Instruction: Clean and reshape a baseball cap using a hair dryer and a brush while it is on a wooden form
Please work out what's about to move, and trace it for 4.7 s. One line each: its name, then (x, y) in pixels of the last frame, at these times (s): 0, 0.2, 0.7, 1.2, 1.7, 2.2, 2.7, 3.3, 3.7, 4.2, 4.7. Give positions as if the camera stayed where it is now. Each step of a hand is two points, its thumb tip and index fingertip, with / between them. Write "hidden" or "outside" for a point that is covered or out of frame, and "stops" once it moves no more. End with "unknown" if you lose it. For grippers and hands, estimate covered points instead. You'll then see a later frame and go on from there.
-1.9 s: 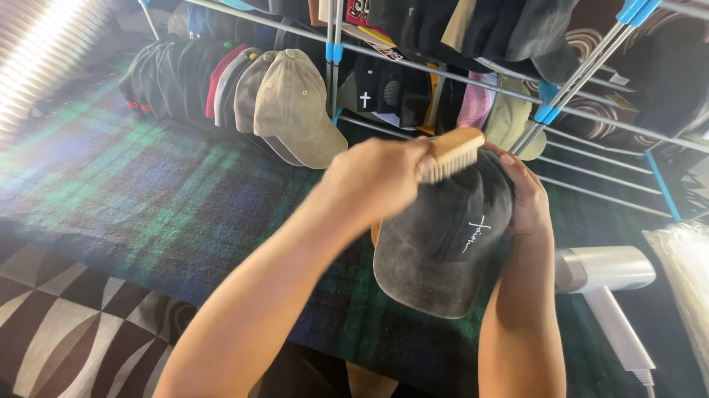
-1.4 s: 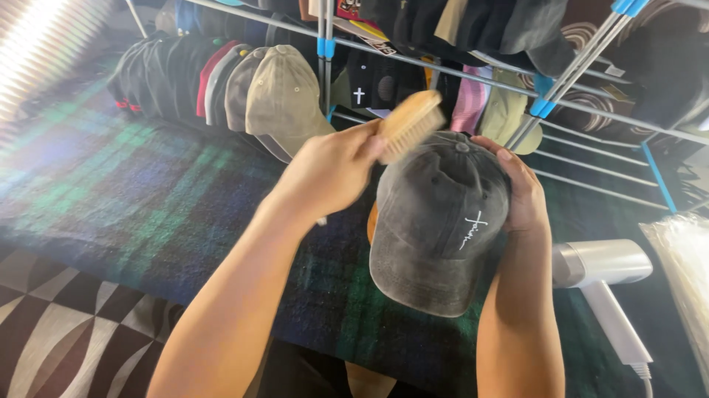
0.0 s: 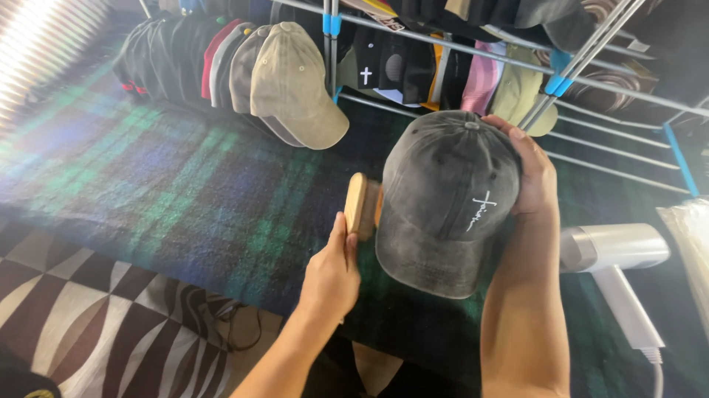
wooden bristle brush: (359, 216) (384, 221) (384, 249) (422, 228) (402, 281) (403, 229) (470, 283) (518, 261) (567, 259) (504, 294) (563, 268)
left hand: (352, 241)/(341, 217) (378, 257)/(360, 220) (398, 291)/(385, 281) (331, 262)/(395, 258) (329, 258)/(399, 261) (393, 267)/(405, 257) (391, 269)/(407, 257) (391, 267)/(399, 288) (393, 267)/(400, 281) (391, 266)/(421, 262) (393, 268)/(405, 280)
right hand: (512, 130)/(486, 118) (511, 131)/(489, 120) (400, 347)/(406, 277) (452, 263)/(451, 224) (454, 316)/(435, 283) (428, 253)/(425, 227) (505, 311)/(509, 288) (539, 296)/(547, 269) (575, 298)/(585, 276) (518, 341)/(530, 314) (569, 311)/(585, 291)

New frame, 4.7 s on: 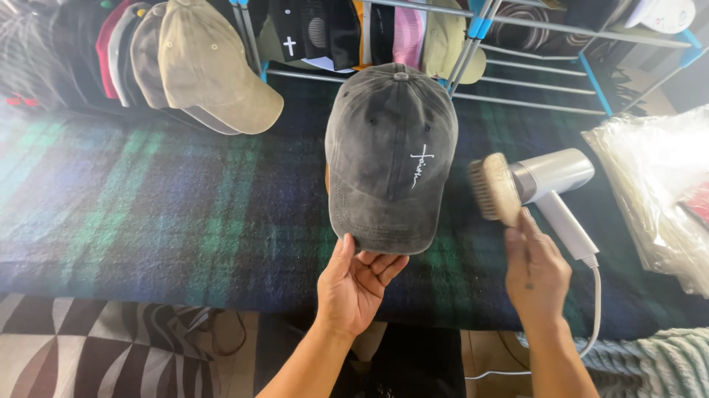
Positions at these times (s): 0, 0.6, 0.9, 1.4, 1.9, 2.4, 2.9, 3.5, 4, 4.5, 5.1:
washed dark gray baseball cap with white script: (390, 157) (381, 154) (387, 157) (385, 158) (385, 159) (382, 147) (400, 171) (386, 159) (386, 157) (395, 80) (504, 121)
wooden bristle brush: (502, 199) (422, 174) (476, 155) (453, 102) (490, 133) (378, 221) (395, 98) (316, 165) (212, 179) (231, 192) (223, 203)
left hand: (347, 235)/(361, 244) (350, 234)/(358, 250) (350, 235)/(358, 248) (349, 235)/(356, 240) (350, 237)/(362, 245) (350, 279)/(360, 253) (391, 127)/(376, 71) (313, 172)/(304, 150) (211, 215)/(211, 168) (247, 210)/(232, 184) (373, 109)/(382, 87)
right hand: (513, 236)/(523, 215) (439, 214)/(447, 186) (468, 205)/(485, 176) (479, 125)/(468, 114) (501, 168)/(505, 149) (413, 257)/(411, 229) (443, 110)/(440, 93) (431, 112)/(423, 99) (431, 227)/(450, 192) (465, 142)/(475, 134) (428, 237)/(406, 179)

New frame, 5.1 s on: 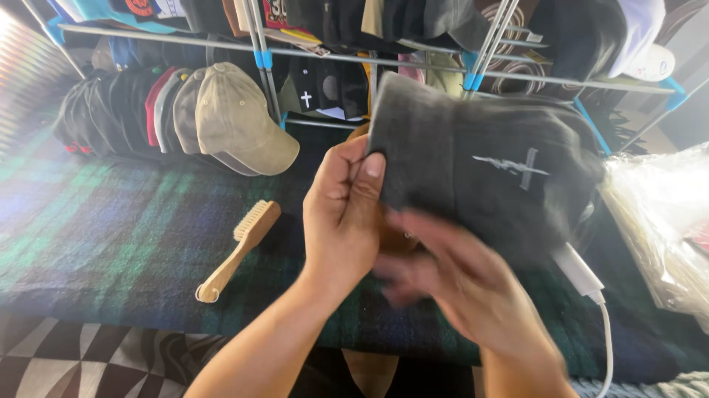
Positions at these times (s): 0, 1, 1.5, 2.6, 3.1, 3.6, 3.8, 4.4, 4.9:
washed dark gray baseball cap with white script: (487, 171) (398, 164) (397, 168) (399, 173) (400, 174) (395, 175) (392, 173) (398, 175) (398, 174)
wooden bristle brush: (246, 241) (246, 241) (246, 241) (246, 241) (246, 241) (250, 234) (242, 240) (349, 137) (336, 190)
left hand: (376, 162)/(385, 144) (367, 76)/(375, 72) (327, 106)/(335, 116) (342, 160)/(342, 134) (338, 155)/(349, 137) (261, 251)/(236, 242) (242, 267)/(222, 250) (345, 163)/(342, 153) (349, 226)/(327, 196)
right hand: (426, 271)/(407, 219) (436, 109)/(438, 93) (452, 133)/(448, 129) (468, 162)/(442, 139) (458, 156)/(424, 135) (477, 157)/(446, 139) (467, 157)/(441, 139) (445, 157)/(426, 138) (449, 161)/(427, 138)

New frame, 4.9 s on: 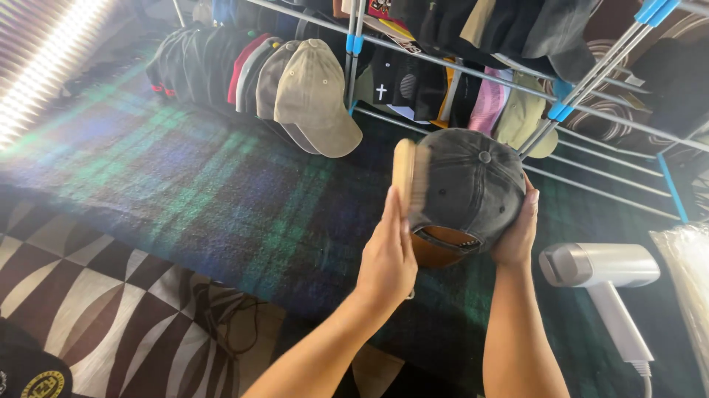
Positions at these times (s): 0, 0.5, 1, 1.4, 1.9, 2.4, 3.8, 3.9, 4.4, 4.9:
wooden bristle brush: (407, 188) (381, 213) (460, 160) (389, 178) (386, 212) (403, 176) (394, 243) (381, 235) (441, 137) (362, 195)
left hand: (403, 227)/(391, 191) (383, 242)/(368, 213) (435, 198)/(453, 162) (375, 196)/(376, 174) (387, 239)/(384, 217) (394, 213)/(398, 181) (399, 269)/(387, 247) (382, 259)/(374, 233) (417, 168)/(428, 137) (365, 232)/(345, 204)
right hand: (529, 188)/(508, 159) (533, 189)/(513, 159) (523, 185)/(502, 158) (526, 186)/(508, 156) (532, 189)/(512, 159) (535, 183)/(515, 153) (540, 194)/(512, 163) (539, 193)/(510, 160) (529, 188)/(511, 160) (536, 213)/(514, 245)

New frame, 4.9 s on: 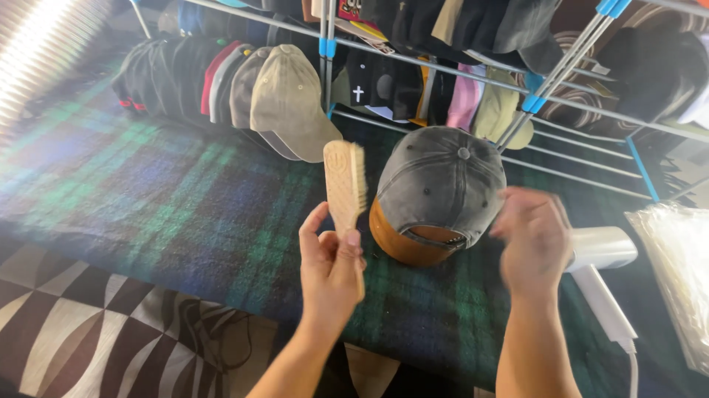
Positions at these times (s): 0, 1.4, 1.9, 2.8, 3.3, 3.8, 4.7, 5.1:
wooden bristle brush: (346, 199) (447, 183) (489, 236) (520, 181) (496, 248) (515, 209) (535, 217) (504, 238)
left hand: (353, 236)/(330, 209) (380, 157)/(391, 141) (385, 172)/(387, 152) (393, 150)/(399, 146) (384, 155)/(388, 167) (390, 147)/(395, 149) (389, 152)/(397, 149) (386, 154)/(398, 150)
right hand: (518, 203)/(499, 236) (463, 227)/(476, 190) (480, 273)/(504, 249) (535, 218)/(536, 199) (491, 274)/(501, 254) (535, 222)/(531, 211) (532, 251)/(545, 232) (483, 284)/(512, 258)

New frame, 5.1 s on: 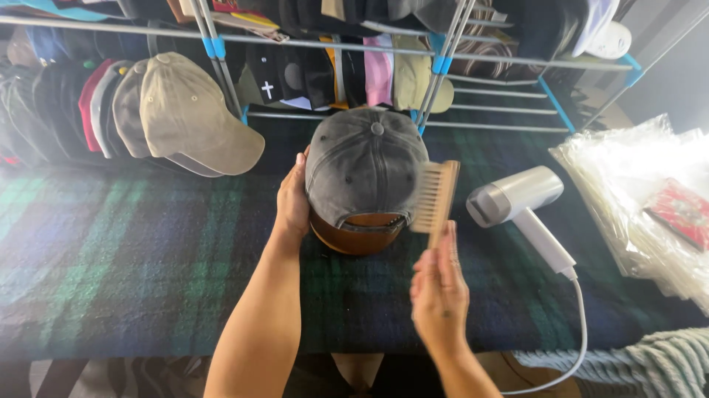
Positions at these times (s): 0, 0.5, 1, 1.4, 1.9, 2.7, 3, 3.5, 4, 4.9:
wooden bristle brush: (438, 209) (436, 228) (445, 151) (465, 135) (428, 98) (446, 158) (458, 168) (437, 220) (436, 168) (461, 175)
left hand: (301, 154)/(317, 145) (300, 156)/(313, 146) (296, 158)/(310, 149) (299, 158)/(309, 149) (319, 178)/(308, 140) (309, 179)/(312, 142) stops
right hand: (428, 259)/(450, 226) (421, 271)/(448, 239) (469, 183)/(462, 160) (487, 167)/(483, 138) (452, 124)/(448, 108) (463, 182)/(461, 164) (465, 204)/(473, 180) (441, 254)/(449, 229) (453, 180)/(449, 164) (468, 201)/(472, 184)

